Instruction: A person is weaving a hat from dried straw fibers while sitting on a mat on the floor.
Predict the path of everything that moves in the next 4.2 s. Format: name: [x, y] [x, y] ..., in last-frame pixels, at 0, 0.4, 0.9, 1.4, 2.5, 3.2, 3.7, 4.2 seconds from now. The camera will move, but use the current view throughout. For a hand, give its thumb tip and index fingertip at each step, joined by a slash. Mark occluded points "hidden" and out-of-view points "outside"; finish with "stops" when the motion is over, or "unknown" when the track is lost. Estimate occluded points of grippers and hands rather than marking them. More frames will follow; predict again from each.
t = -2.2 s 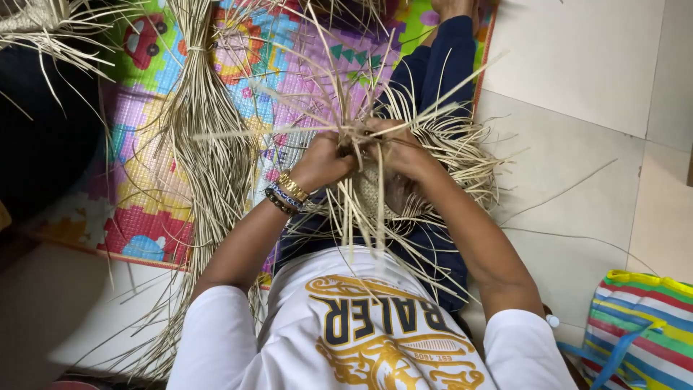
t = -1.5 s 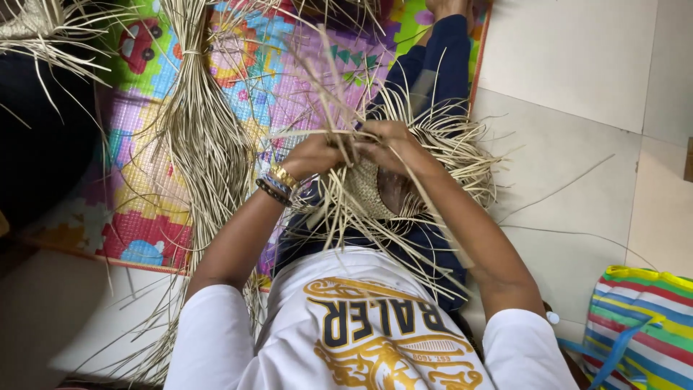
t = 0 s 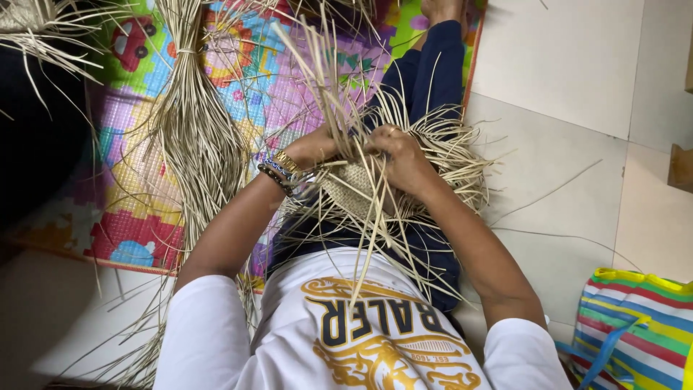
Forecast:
right hand: [367, 158]/[368, 148] [373, 163]/[366, 161] [368, 150]/[365, 147] [369, 141]/[369, 135] [382, 155]/[372, 151] [388, 151]/[386, 145] [382, 144]/[385, 141] [370, 212]/[367, 215]

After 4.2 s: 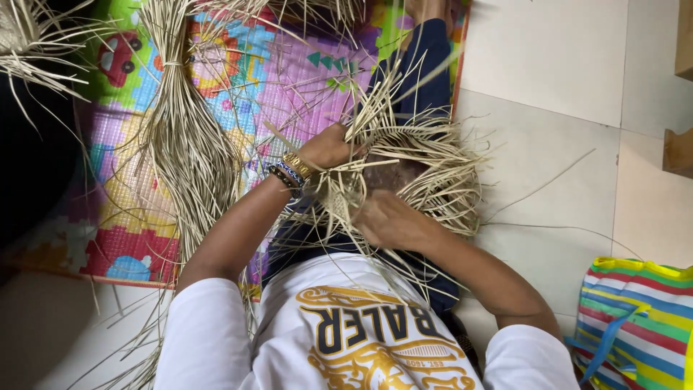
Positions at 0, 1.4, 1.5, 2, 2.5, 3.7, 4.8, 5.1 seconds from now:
left hand: [365, 152]/[354, 156] [295, 175]/[304, 182] [285, 195]/[290, 197] [236, 233]/[242, 232] [239, 232]/[246, 243] [280, 161]/[278, 160] [306, 175]/[307, 185] [305, 174]/[307, 183]
right hand: [364, 217]/[361, 220] [322, 253]/[333, 247] [321, 247]/[327, 246] [288, 178]/[284, 177] [252, 228]/[253, 227] [358, 186]/[361, 186] [358, 170]/[374, 166] [355, 190]/[373, 163]

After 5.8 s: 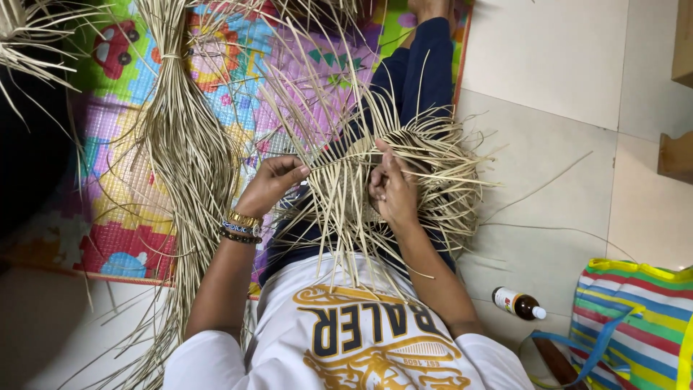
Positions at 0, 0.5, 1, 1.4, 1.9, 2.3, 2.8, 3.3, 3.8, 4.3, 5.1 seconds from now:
left hand: [307, 172]/[308, 179] [307, 169]/[305, 177] [304, 170]/[306, 175] [305, 174]/[306, 179] [302, 170]/[303, 179] [301, 173]/[304, 177] [294, 175]/[302, 180] [304, 179]/[305, 181] [300, 177]/[299, 189] [310, 179]/[314, 185] [315, 178]/[321, 178]
right hand: [389, 154]/[377, 144] [445, 114]/[432, 118] [476, 107]/[464, 107] [389, 162]/[395, 119] [348, 182]/[335, 159] [323, 164]/[312, 172] [309, 174]/[307, 177] [306, 156]/[313, 162] [315, 179]/[321, 188] [316, 160]/[314, 158] [316, 162]/[322, 161]

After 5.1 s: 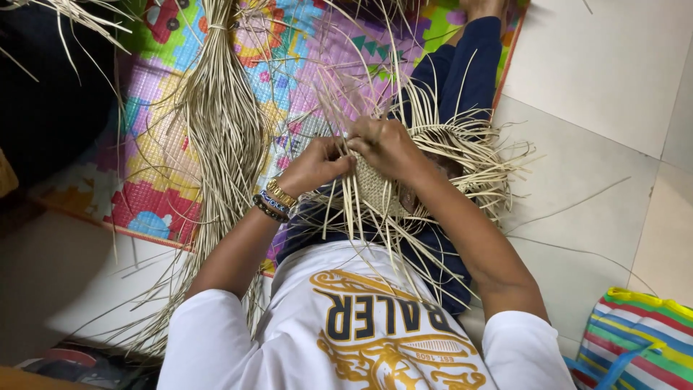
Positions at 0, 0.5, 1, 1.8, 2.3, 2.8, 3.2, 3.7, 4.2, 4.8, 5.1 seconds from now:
partly woven straw hat: [423, 175] [421, 175] [417, 174] [419, 174] [418, 172] [418, 171] [416, 172] [418, 173] [416, 173] [400, 170] [417, 169]
left hand: [352, 161]/[358, 163] [348, 156]/[351, 163] [350, 155]/[349, 161] [355, 159]/[358, 159] [358, 153]/[359, 145] [368, 146]/[363, 143] [370, 153]/[372, 151] [373, 156]/[373, 152] [379, 149]/[371, 145] [367, 139]/[367, 140] [388, 147]/[385, 150]
right hand: [354, 145]/[360, 146] [361, 155]/[360, 154] [362, 164]/[361, 161] [374, 143]/[369, 149] [388, 150]/[370, 154] [377, 149]/[374, 154] [377, 146]/[375, 144] [384, 140]/[380, 139] [387, 150]/[384, 146] [380, 160]/[372, 153] [400, 136]/[400, 127]

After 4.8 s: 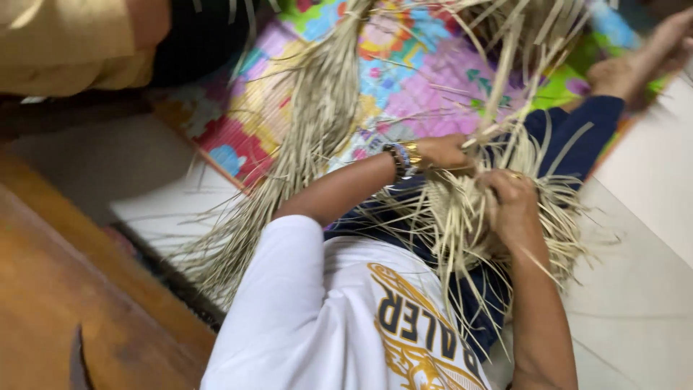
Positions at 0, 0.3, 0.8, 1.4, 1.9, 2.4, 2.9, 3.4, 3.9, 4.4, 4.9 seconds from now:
partly woven straw hat: [493, 212] [509, 220] [507, 240] [491, 241] [489, 238] [493, 232] [502, 239] [502, 231] [518, 232] stops
left hand: [474, 170]/[471, 171] [492, 186]/[487, 188] [493, 203]/[486, 203] [464, 199]/[457, 197] [457, 192]/[446, 188] [480, 169]/[470, 171] [404, 178]/[402, 183] [355, 162]/[352, 167] [390, 203]/[389, 200] [395, 156]/[402, 156] [390, 137]/[399, 132]
right hand: [481, 194]/[478, 184] [509, 182]/[513, 174] [509, 198]/[509, 192] [448, 251]/[442, 246] [400, 244]/[388, 202] [414, 260]/[394, 256] [429, 258]/[406, 260] [434, 251]/[419, 251] [400, 203]/[395, 195] [403, 233]/[400, 206] outside

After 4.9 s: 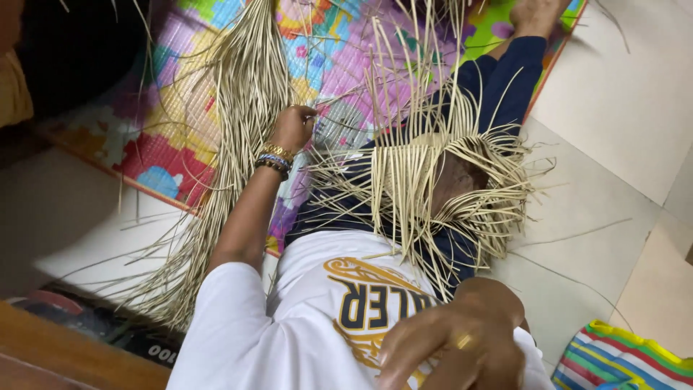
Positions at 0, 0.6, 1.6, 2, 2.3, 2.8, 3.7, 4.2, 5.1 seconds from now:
single straw strand: hidden hidden [304, 65] [290, 48] [429, 200] [406, 154] [462, 148] [449, 147] [427, 143]
left hand: [310, 120]/[316, 112] [322, 121]/[317, 120] [302, 75]/[301, 59] [281, 34]/[281, 17] [419, 197]/[422, 199] [304, 144]/[297, 142] [242, 103]/[239, 101] [285, 103]/[281, 94] [350, 157]/[349, 165]
right hand: outside [474, 253]/[469, 248] [473, 237]/[477, 230] [469, 228]/[475, 220] [442, 200]/[438, 190] [505, 162]/[496, 170] [667, 198]/[663, 195] unknown

